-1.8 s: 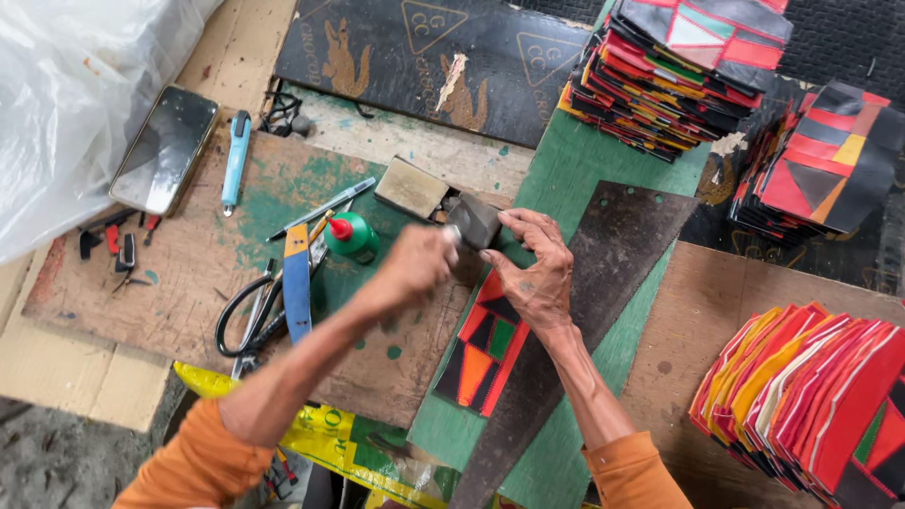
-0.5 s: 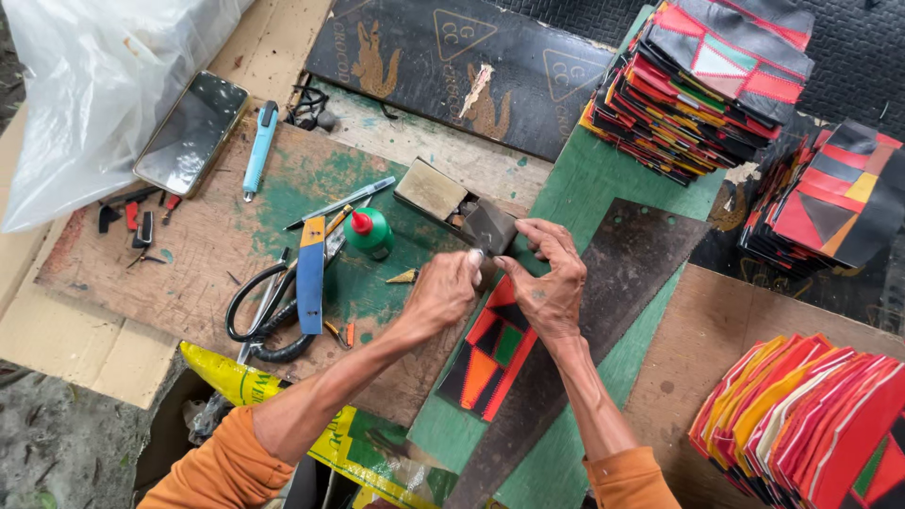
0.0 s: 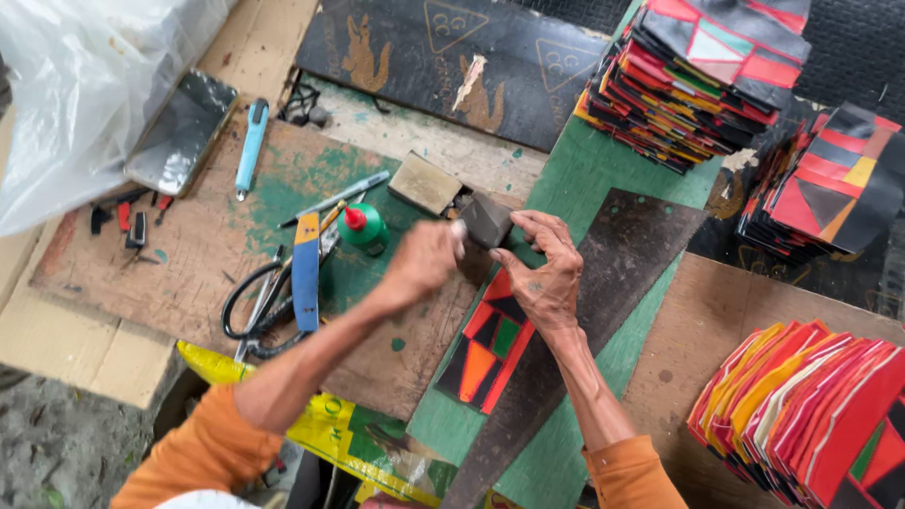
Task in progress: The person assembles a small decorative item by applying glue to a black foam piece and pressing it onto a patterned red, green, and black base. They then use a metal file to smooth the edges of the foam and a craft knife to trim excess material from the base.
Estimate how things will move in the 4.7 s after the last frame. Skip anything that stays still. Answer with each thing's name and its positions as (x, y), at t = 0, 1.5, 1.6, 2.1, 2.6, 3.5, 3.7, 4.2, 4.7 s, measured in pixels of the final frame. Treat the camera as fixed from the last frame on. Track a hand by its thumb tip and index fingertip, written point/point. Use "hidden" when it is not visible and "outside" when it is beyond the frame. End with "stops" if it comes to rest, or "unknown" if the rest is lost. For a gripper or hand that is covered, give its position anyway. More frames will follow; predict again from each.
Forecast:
small metal craft knife: (457, 233) (464, 215) (477, 255) (461, 229) (469, 229) (474, 256) (472, 253) (466, 256) (460, 222)
left hand: (461, 241)/(461, 258) (474, 226)/(465, 256) (477, 226)/(468, 255) (467, 253)/(461, 261) (467, 254)/(465, 268) (468, 239)/(465, 260) stops

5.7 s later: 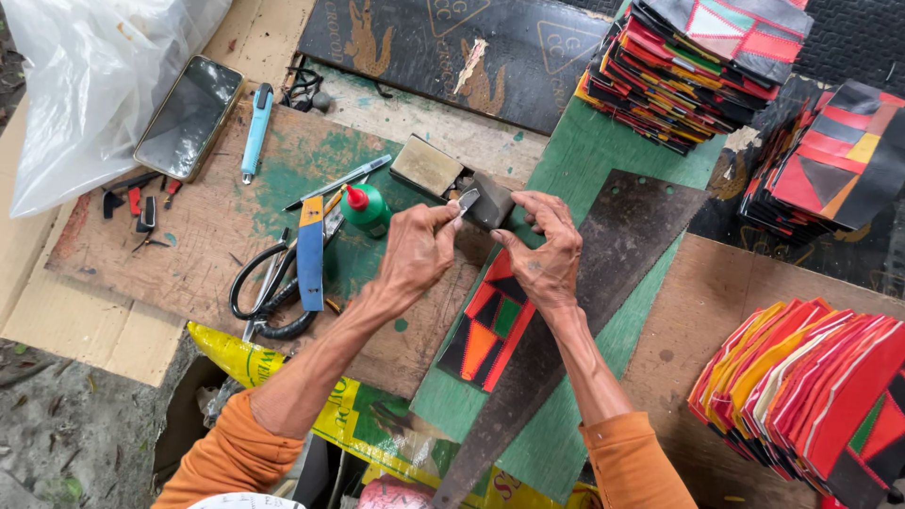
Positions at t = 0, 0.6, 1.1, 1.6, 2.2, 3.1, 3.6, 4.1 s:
small metal craft knife: (461, 206) (467, 222) (469, 218) (478, 221) (483, 221) (479, 219) (475, 208) (490, 221)
left hand: (466, 232)/(471, 222) (472, 239)/(475, 237) (466, 232)/(472, 225) (462, 228)/(471, 225) (467, 227)/(476, 215) (466, 225)/(474, 225) (481, 236)/(484, 227) (485, 231)/(486, 215)
right hand: (494, 238)/(514, 198) (494, 237)/(533, 189) (495, 236)/(538, 187) (498, 235)/(540, 186) stops

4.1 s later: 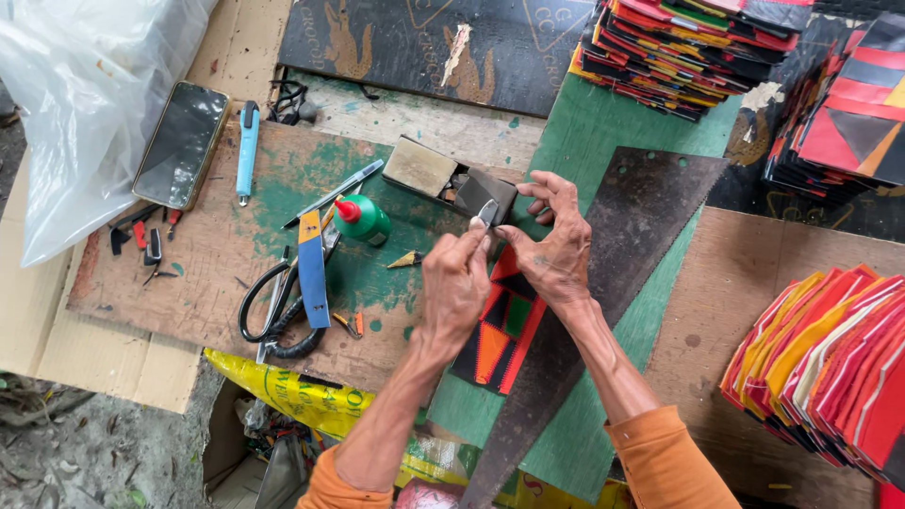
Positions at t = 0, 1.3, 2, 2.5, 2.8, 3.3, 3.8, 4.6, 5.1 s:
small metal craft knife: (482, 221) (481, 219) (472, 213) (465, 206) (481, 216) (482, 217) (473, 211) (457, 224) (459, 209)
left hand: (477, 231)/(477, 214) (471, 227)/(473, 215) (461, 227)/(469, 221) (462, 227)/(469, 218) (464, 229)/(473, 216) (463, 225)/(471, 215) (458, 230)/(472, 221) (458, 225)/(465, 237) (469, 215)/(477, 241)

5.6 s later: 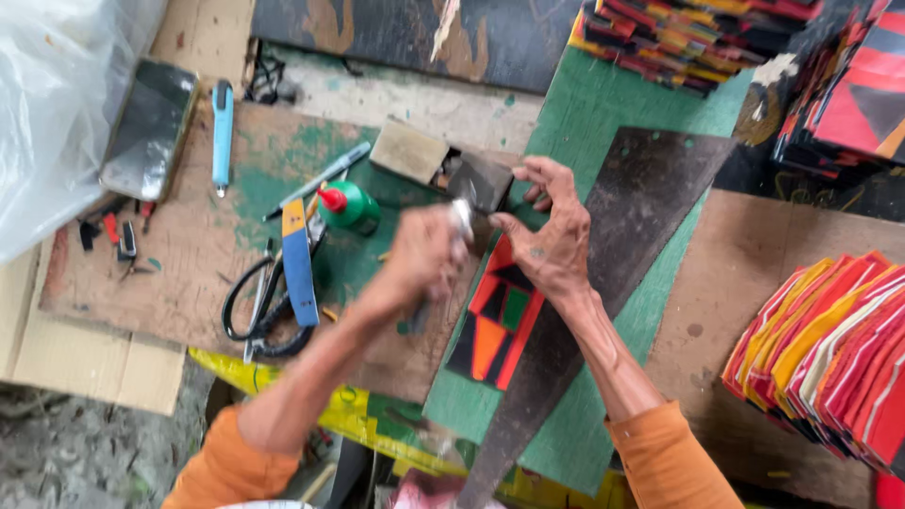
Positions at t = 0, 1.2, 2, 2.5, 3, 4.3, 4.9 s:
small metal craft knife: (458, 221) (445, 218) (463, 226) (457, 235) (448, 237) (458, 218) (449, 212)
right hand: (491, 223)/(527, 166) (483, 227)/(521, 170) (484, 222)/(523, 167) (482, 224)/(517, 168) (482, 228)/(516, 171) (482, 230)/(506, 183) (484, 229)/(506, 183)

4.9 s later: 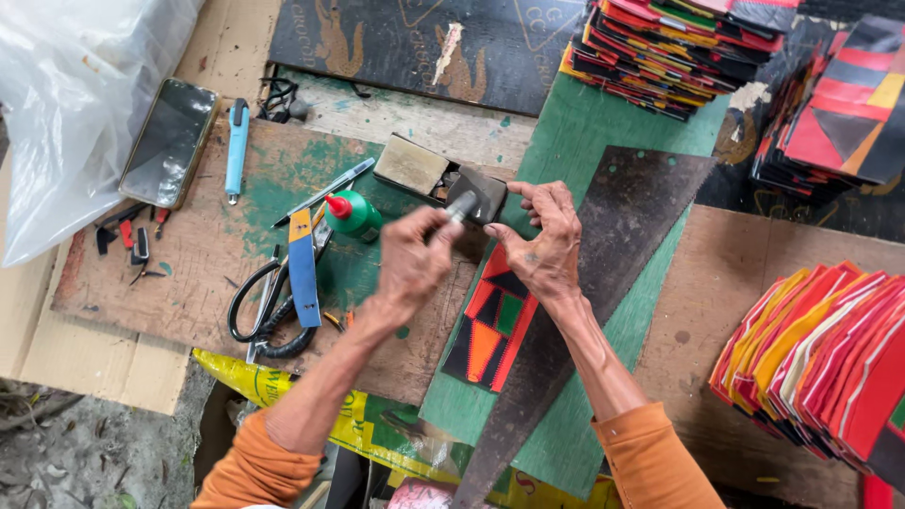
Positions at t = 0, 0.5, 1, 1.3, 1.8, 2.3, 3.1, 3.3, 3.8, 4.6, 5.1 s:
small metal craft knife: (457, 212) (465, 218) (471, 226) (460, 215) (450, 208) (462, 220) (448, 201) (450, 199) (451, 205) (463, 246) (453, 224)
left hand: (458, 229)/(458, 225) (463, 229)/(458, 230) (465, 225)/(459, 229) (462, 229)/(460, 233) (462, 228)/(455, 234) (458, 232)/(455, 240) (453, 214)/(466, 234) (448, 210)/(457, 238) (447, 204)/(452, 232) (458, 219)/(465, 245) (455, 229)/(463, 249)

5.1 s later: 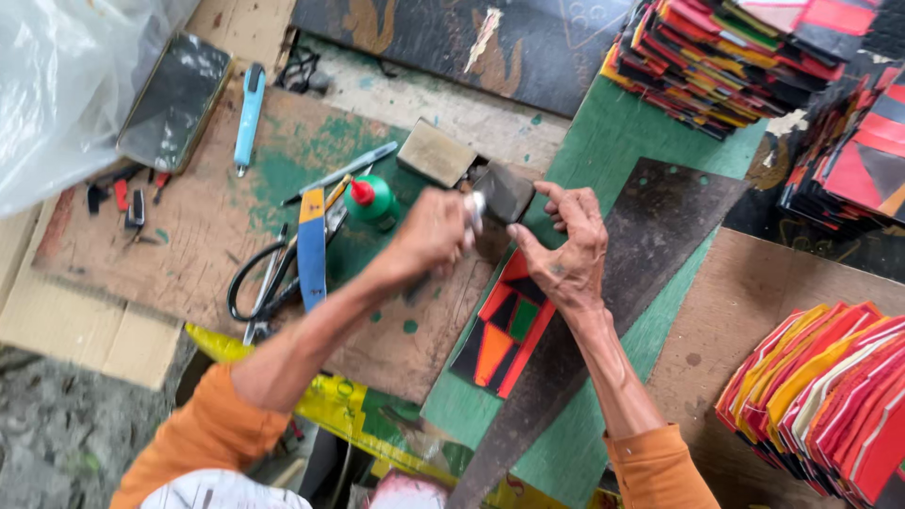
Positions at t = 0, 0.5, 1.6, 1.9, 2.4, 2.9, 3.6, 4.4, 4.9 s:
small metal craft knife: (472, 209) (473, 197) (473, 198) (474, 180) (476, 195) (473, 187) (473, 185) (477, 196) (499, 202)
left hand: (474, 215)/(479, 236) (477, 206)/(482, 237) (474, 212)/(474, 229) (470, 190)/(476, 213) (481, 204)/(474, 201) (470, 189)/(470, 222) (472, 184)/(467, 213) (482, 189)/(473, 197) (483, 209)/(477, 207)

